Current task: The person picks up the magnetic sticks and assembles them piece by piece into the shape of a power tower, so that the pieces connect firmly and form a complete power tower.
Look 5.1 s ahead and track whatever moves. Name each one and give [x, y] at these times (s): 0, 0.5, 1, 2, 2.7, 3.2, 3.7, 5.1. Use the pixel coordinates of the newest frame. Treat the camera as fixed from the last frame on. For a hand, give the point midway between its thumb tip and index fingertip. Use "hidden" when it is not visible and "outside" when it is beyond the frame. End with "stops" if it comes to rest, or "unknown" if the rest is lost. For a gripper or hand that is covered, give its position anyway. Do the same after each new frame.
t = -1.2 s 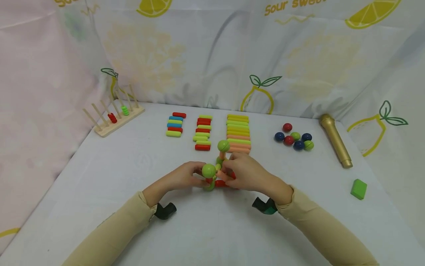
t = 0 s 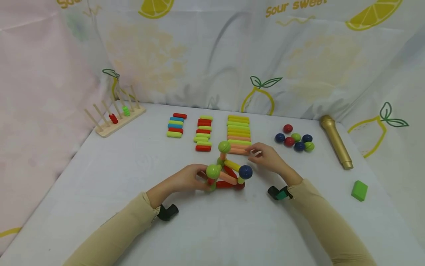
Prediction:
long peach magnetic stick: [228, 178] [228, 178] [228, 178] hidden [230, 162] [230, 160] hidden hidden
long peach magnetic stick: [240, 151] [242, 150] [237, 146] [242, 129] [253, 153] [257, 142] [234, 152] [224, 173]
left hand: [210, 183] [210, 183] [204, 181] [207, 170] [209, 163] [214, 180] [212, 177] [213, 175]
right hand: [244, 155] [242, 153] [237, 150] [238, 135] [248, 158] [251, 150] [228, 157] [223, 177]

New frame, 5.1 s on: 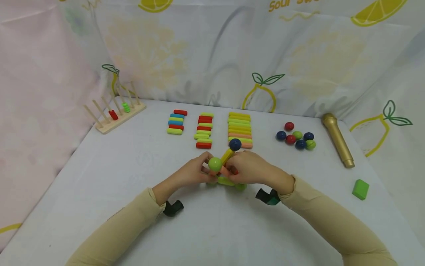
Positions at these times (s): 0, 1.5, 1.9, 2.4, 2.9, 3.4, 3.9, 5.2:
short lime magnetic stick: [175, 132] [175, 132] [175, 132] [181, 138] [222, 145] [226, 150] stops
short red magnetic stick: [176, 127] [176, 127] [176, 127] [176, 127] [176, 127] [176, 127] [176, 127] [220, 144]
left hand: [213, 173] [206, 167] [174, 133] [179, 139] [218, 147] [222, 149] [215, 146] [221, 147]
right hand: [224, 175] [241, 181] stops

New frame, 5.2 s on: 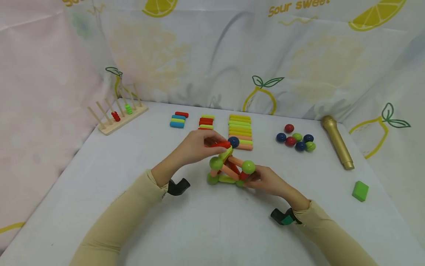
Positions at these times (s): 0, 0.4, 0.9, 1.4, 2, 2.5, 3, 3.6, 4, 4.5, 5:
short red magnetic stick: [221, 145] [233, 163] stops
short blue magnetic stick: [177, 125] [177, 125] [177, 125] [177, 125] [177, 125] [177, 125] [179, 128] [244, 144] [245, 152] stops
left hand: [221, 148] [235, 167] [235, 169] [233, 169] [223, 164] [178, 127] [173, 129] [238, 144] [242, 155] stops

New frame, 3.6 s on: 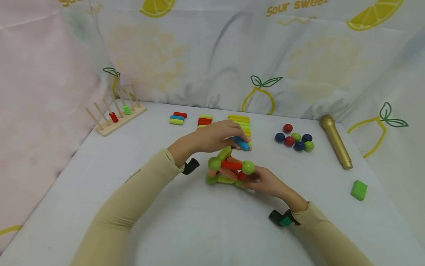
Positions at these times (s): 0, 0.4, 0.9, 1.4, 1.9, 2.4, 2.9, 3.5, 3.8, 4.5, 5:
short blue magnetic stick: [242, 144] [244, 152] [242, 154] [242, 155] [241, 155] [240, 155] stops
left hand: [237, 145] [241, 156] [240, 157] [239, 157] [238, 157] [237, 157] [235, 156] [218, 141] [208, 171] stops
right hand: [238, 180] [238, 180] [238, 181] [238, 181] [238, 180] [238, 181] [238, 181] [238, 182] [238, 182] [239, 177] [241, 156]

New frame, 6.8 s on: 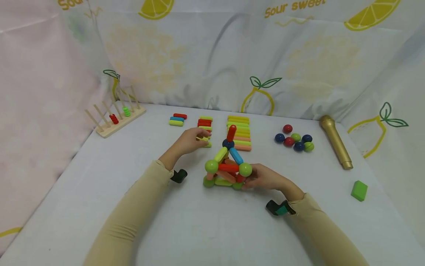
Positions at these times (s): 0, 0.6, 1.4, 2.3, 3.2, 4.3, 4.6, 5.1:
magnetic stick-and-ball tower: [226, 171] [226, 172] [233, 179] [225, 172] stops
short lime magnetic stick: [205, 143] [206, 141] [250, 161] stops
short lime magnetic stick: [201, 140] [201, 140] [201, 140] [202, 142] [215, 154] stops
dark blue magnetic ball: [280, 138] [280, 138] [280, 138] [280, 138] [280, 138] [260, 128] [238, 121] [235, 122]
left hand: [207, 140] [203, 144] [244, 162] [197, 142] [210, 153] [211, 163] stops
right hand: [237, 182] [237, 182] [237, 182] [237, 183] [236, 183] [258, 128] [237, 122] [260, 127]

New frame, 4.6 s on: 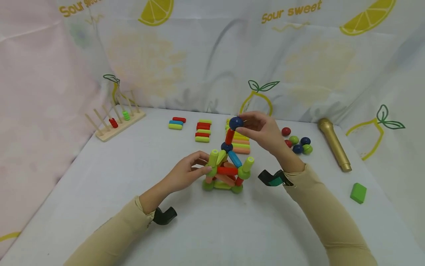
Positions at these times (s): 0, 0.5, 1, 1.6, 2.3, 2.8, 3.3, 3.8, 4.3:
red magnetic ball: [288, 144] [288, 144] [288, 145] [268, 143] [252, 156] [253, 154] [253, 154] [253, 154] hidden
dark blue magnetic ball: [297, 149] hidden hidden hidden hidden hidden [285, 153] [245, 138] [218, 151]
right hand: [235, 124] [258, 129] [283, 144] [266, 142] [250, 157] [258, 149] [280, 150] [244, 140] [216, 154]

